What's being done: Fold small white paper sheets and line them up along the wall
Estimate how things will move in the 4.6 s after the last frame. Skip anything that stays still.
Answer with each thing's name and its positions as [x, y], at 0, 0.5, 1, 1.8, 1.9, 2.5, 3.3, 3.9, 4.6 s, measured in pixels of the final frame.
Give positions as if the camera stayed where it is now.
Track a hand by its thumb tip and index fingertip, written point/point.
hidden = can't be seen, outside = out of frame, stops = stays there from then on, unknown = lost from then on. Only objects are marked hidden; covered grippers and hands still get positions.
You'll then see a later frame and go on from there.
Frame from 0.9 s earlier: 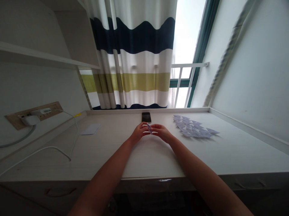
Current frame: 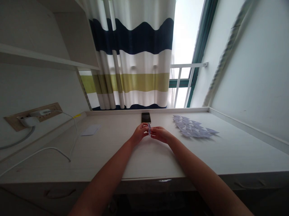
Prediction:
folded white paper boat: [149, 130] [149, 130] [149, 129] [162, 113] [166, 111] [179, 107] [178, 114] stops
left hand: [149, 127]/[149, 126] [149, 128]/[149, 126] [148, 127]/[149, 126] [162, 111]/[162, 111] [167, 109]/[167, 109] [180, 106]/[179, 107] [175, 113]/[174, 114] [168, 110]/[168, 111] [105, 123]/[107, 123]
right hand: [151, 129]/[149, 130] [151, 129]/[149, 130] [151, 128]/[150, 130] [163, 112]/[161, 113] [169, 108]/[167, 109] [180, 107]/[182, 108] [182, 114]/[181, 115] [177, 109]/[175, 109] [112, 125]/[109, 126]

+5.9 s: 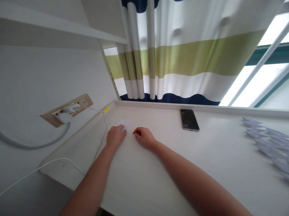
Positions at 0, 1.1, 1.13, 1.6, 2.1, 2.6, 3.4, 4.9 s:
small white paper sheet: [121, 128] [122, 128] [122, 128] [131, 122] [138, 123] [186, 126] [201, 138] [203, 142]
left hand: [125, 130]/[124, 125] [122, 126]/[122, 127] [122, 126]/[122, 126] [128, 125]/[126, 125] [134, 125]/[131, 126] [184, 130]/[178, 131] [202, 146]/[192, 142] [202, 144]/[196, 136]
right hand: [136, 135]/[133, 134] [136, 135]/[133, 134] [136, 135]/[133, 134] [138, 126]/[137, 126] [144, 125]/[145, 126] [195, 131]/[196, 133] [215, 150]/[216, 151] [219, 150]/[218, 144]

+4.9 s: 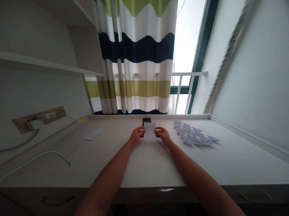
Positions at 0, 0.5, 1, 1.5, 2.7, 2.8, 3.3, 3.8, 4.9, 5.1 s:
left hand: [147, 130]/[146, 128] [143, 127]/[146, 129] [147, 134]/[148, 124] [150, 131]/[149, 130] [150, 131]/[150, 132] stops

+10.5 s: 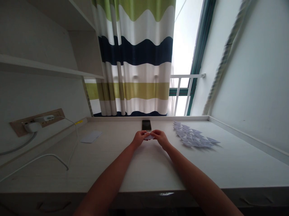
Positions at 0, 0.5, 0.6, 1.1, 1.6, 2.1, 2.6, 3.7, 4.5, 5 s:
left hand: [151, 133]/[151, 135] [150, 133]/[151, 135] [150, 134]/[151, 136] [151, 137]/[150, 141] [148, 132]/[148, 131] [152, 137]/[151, 134] [150, 134]/[149, 133] [147, 130]/[147, 133] [147, 129]/[146, 132] [150, 136]/[149, 133]

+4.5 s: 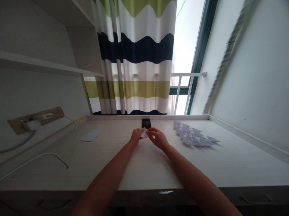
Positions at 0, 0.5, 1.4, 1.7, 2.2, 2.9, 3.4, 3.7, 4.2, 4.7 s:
small white paper sheet: [144, 134] [148, 134] [149, 134] [149, 134] [148, 133] [150, 134] [151, 135] stops
left hand: [146, 128]/[146, 130] [150, 135]/[149, 131] [151, 136]/[149, 131] [150, 135]/[149, 131] [149, 133]/[147, 130] stops
right hand: [149, 135]/[145, 133] [151, 132]/[150, 131] [151, 131]/[151, 132] [150, 133]/[151, 134] [151, 132]/[151, 135] [151, 131]/[151, 133] [152, 131]/[152, 133] [152, 132]/[152, 133] [151, 132]/[151, 133] [151, 131]/[151, 132]

